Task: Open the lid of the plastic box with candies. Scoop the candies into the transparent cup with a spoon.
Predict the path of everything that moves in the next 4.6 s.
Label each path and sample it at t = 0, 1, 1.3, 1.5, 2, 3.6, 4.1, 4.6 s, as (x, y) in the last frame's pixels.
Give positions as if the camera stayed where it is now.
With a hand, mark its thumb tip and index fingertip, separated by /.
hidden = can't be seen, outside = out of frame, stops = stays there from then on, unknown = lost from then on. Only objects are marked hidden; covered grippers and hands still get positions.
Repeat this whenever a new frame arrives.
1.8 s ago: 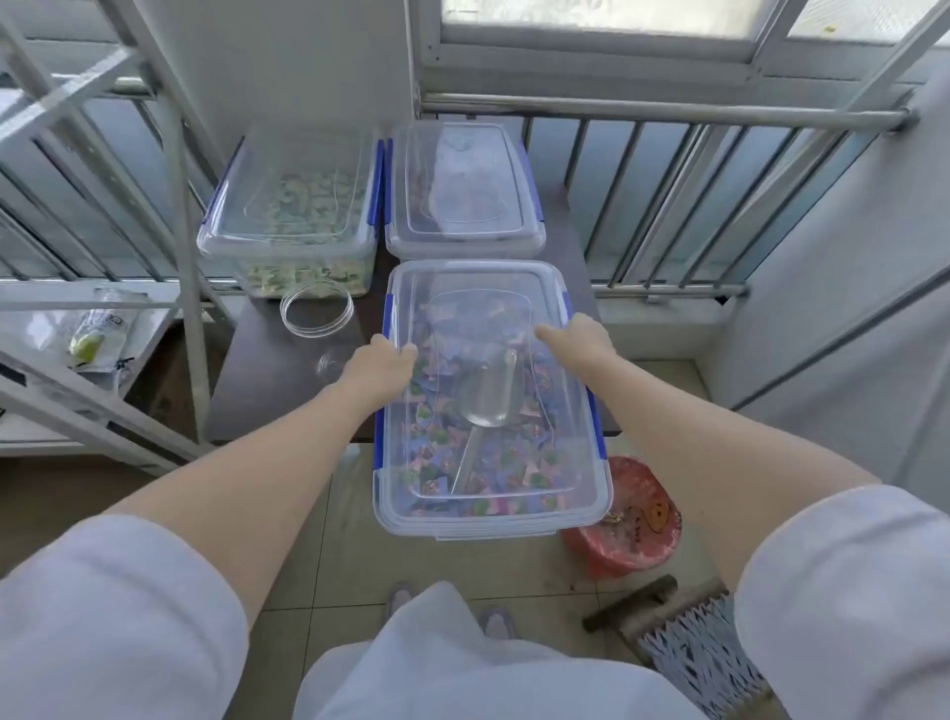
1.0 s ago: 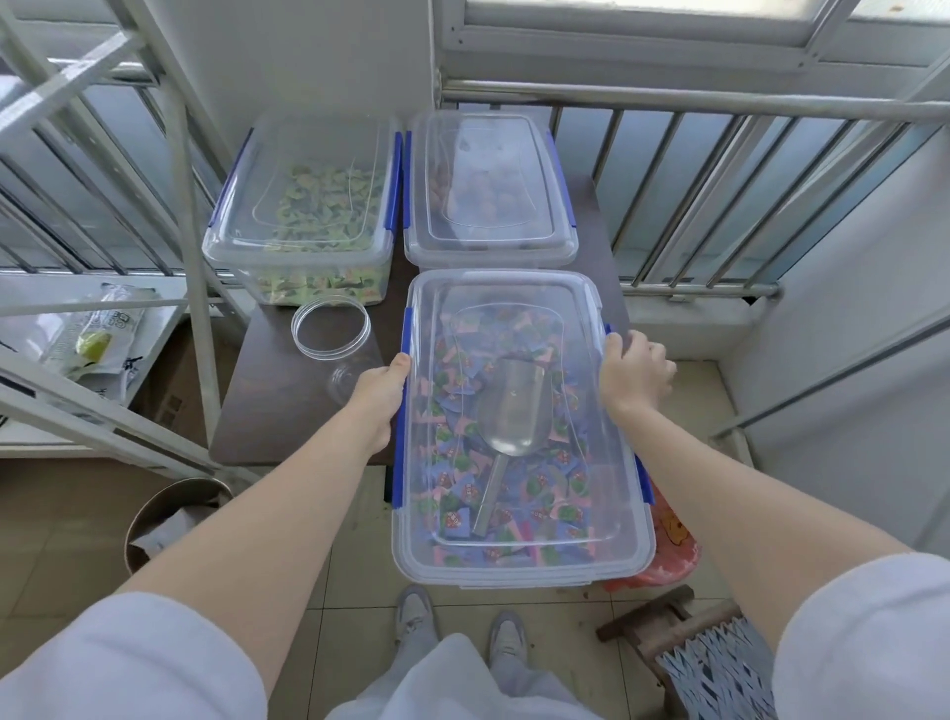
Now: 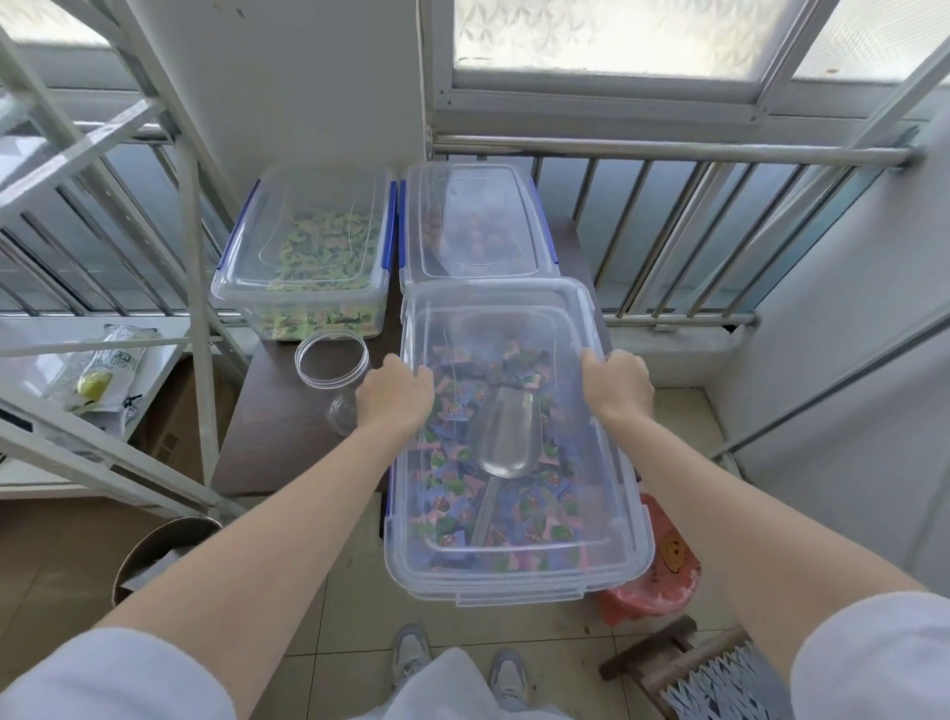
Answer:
clear plastic box lid: (509, 430) (450, 226) (460, 240) stops
transparent plastic cup: (338, 380) (338, 380) (339, 364) (343, 338) (373, 340) (365, 413) (366, 409) (356, 398)
metal scoop: (505, 445) (505, 445) (505, 445) (505, 445) (505, 445) (469, 409) (473, 398) (507, 388)
left hand: (415, 366)/(396, 374) (371, 378)/(329, 326) (367, 359)/(322, 307) (376, 330)/(334, 269) (422, 353)/(371, 273) (404, 420)/(371, 354) (402, 422)/(371, 354) (396, 431)/(379, 351)
right hand: (592, 352)/(596, 381) (497, 254)/(500, 253) (496, 277)/(528, 275) (424, 250)/(435, 250) (422, 286)/(412, 309) (484, 428)/(479, 437) (492, 418)/(499, 433) (533, 419)/(553, 436)

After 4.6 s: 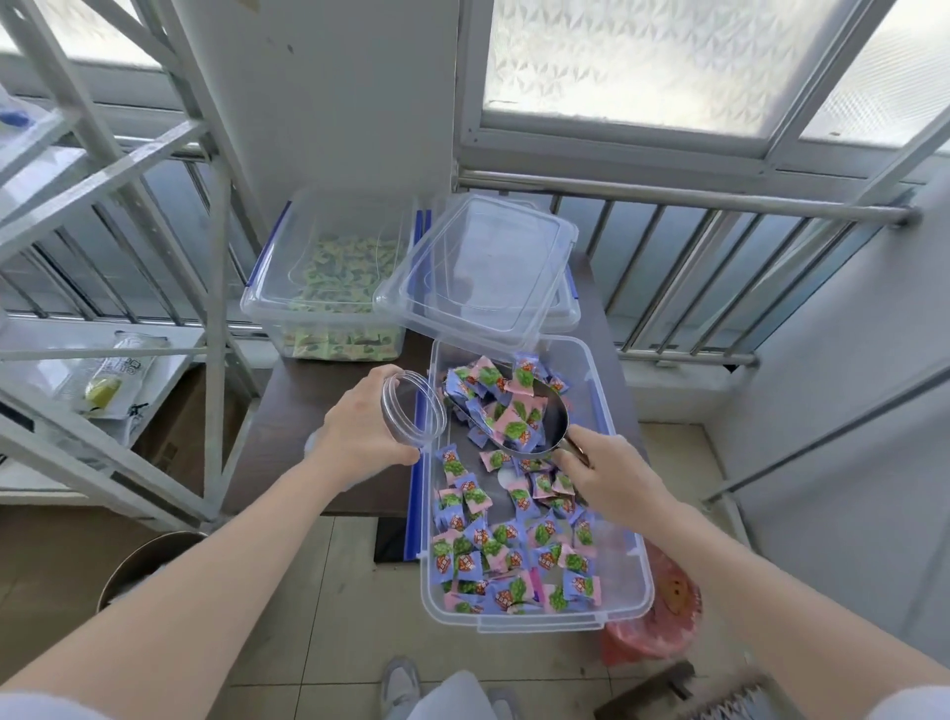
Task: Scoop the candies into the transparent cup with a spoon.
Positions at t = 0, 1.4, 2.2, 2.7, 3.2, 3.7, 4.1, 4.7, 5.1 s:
transparent plastic cup: (389, 422) (398, 425) (397, 418) (398, 426) (407, 418) (421, 403) (417, 402) (407, 395) (401, 416)
metal scoop: (531, 419) (533, 487) (512, 412) (522, 427) (528, 392) (500, 367) (502, 354) (503, 341) (527, 381)
scoopful of wrapped candies: hidden hidden (504, 391) (504, 409) (502, 380) (462, 378) (453, 373) (412, 375) (408, 395)
left hand: (426, 457)/(410, 376) (427, 446)/(405, 373) (428, 441)/(404, 367) (425, 451)/(405, 373) (432, 451)/(419, 371) (438, 441)/(440, 358) (439, 439)/(429, 359) (438, 422)/(407, 343) (435, 438)/(397, 364)
right hand: (559, 452)/(579, 470) (571, 484)/(576, 508) (539, 442)/(536, 447) (542, 451)/(552, 460) (575, 407)/(597, 420) (543, 347)/(574, 338) (556, 333)/(583, 337) (558, 324)/(585, 339) (581, 378)/(607, 392)

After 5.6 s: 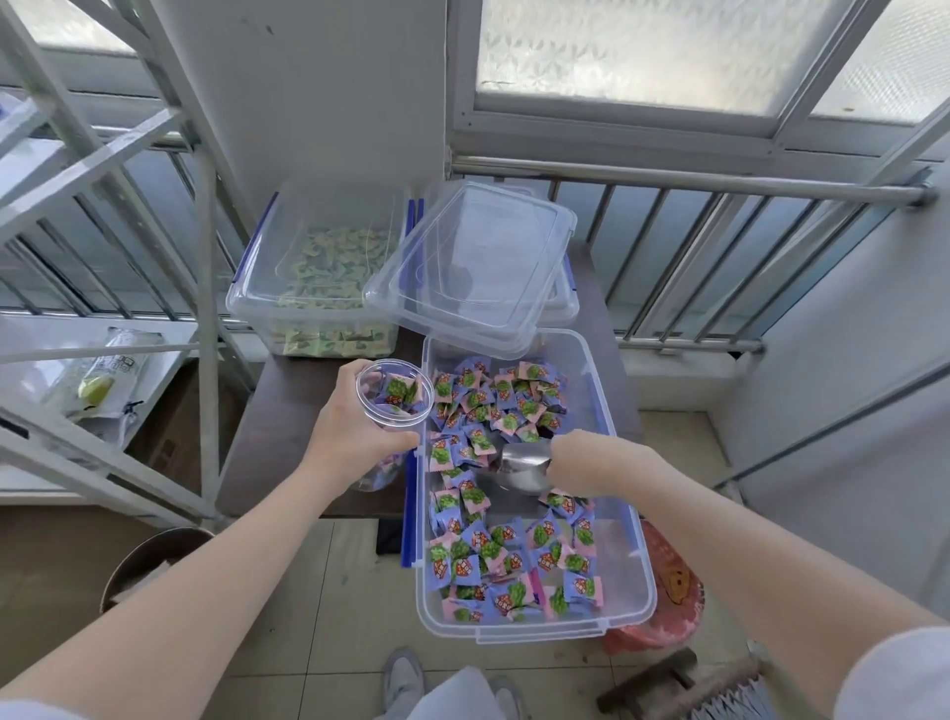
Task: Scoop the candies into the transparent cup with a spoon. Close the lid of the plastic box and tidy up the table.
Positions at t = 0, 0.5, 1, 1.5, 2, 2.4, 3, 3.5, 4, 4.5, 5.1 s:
transparent plastic cup: (387, 419) (385, 406) (388, 414) (411, 412) (405, 404) (391, 402) (386, 370) (386, 385) (370, 404) (371, 405) (380, 410)
metal scoop: (521, 466) (486, 404) (508, 424) (531, 379) (480, 339) (507, 333) (519, 311) (509, 385) (533, 383) (508, 413) (488, 456)
scoopful of wrapped candies: (392, 401) (392, 397) (398, 402) (422, 398) hidden hidden hidden hidden hidden hidden hidden
scoopful of wrapped candies: hidden (476, 397) (480, 411) (520, 372) (441, 365) (420, 363) (406, 322) (402, 342) (373, 360) (367, 371) (373, 378)
left hand: (421, 440)/(383, 365) (419, 439)/(386, 365) (421, 449)/(394, 369) (426, 451)/(424, 369) (429, 442)/(418, 352) (423, 430)/(396, 348) (426, 388)/(376, 307) (418, 408)/(383, 327) (400, 414)/(352, 350) (397, 421)/(349, 364) (315, 418)/(319, 356)
right hand: (567, 466)/(574, 483) (514, 433)/(511, 437) (529, 452)/(541, 455) (591, 400)/(611, 408) (523, 318)/(557, 317) (556, 313)/(586, 319) (582, 317)/(623, 335) (564, 407)/(586, 427) (582, 413)/(598, 437) (540, 438)/(549, 461) (506, 362)/(514, 369)

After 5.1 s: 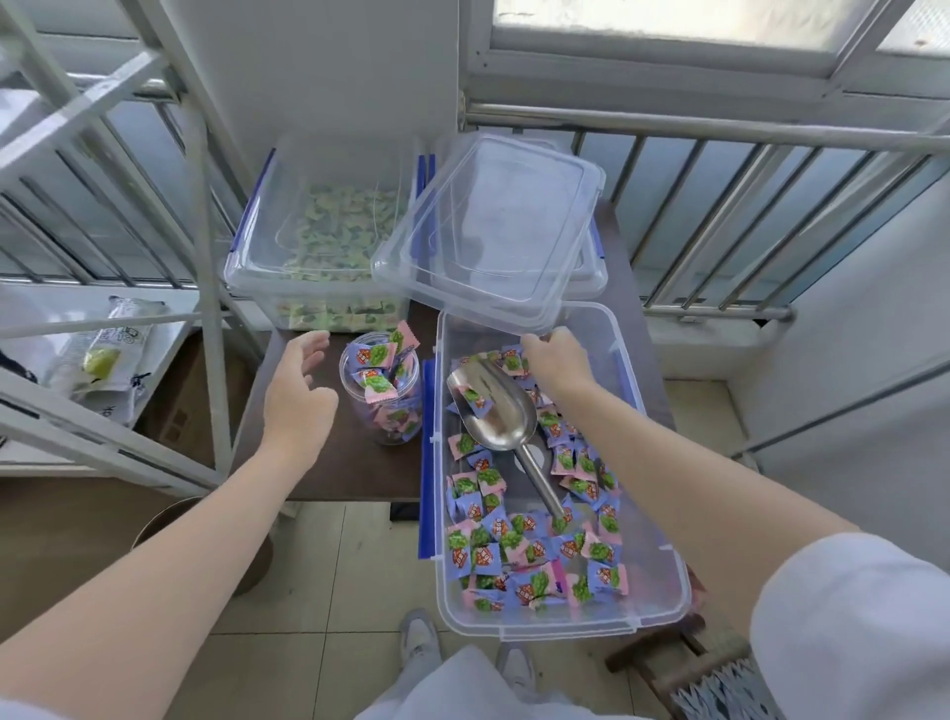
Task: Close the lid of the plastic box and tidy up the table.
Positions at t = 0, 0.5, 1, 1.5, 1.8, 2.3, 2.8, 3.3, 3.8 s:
clear plastic box lid: (496, 230) (511, 221) (594, 310) (579, 444) (556, 455) (554, 468) (552, 460) (563, 466) (564, 470)
left hand: (325, 403)/(327, 336) (361, 304)/(374, 275) (491, 272)/(442, 254) (494, 414)/(458, 383) (454, 421)/(444, 410) (454, 423)/(443, 431) (473, 413)/(427, 412) (477, 405)/(444, 400) (470, 409)/(446, 394)
right hand: (529, 341)/(536, 347) (543, 264)/(555, 265) (687, 393)/(682, 328) (657, 398)/(660, 408) (631, 414)/(648, 440) (627, 429)/(655, 440) (613, 407)/(639, 421) (641, 421)/(656, 429) (640, 417)/(650, 425)

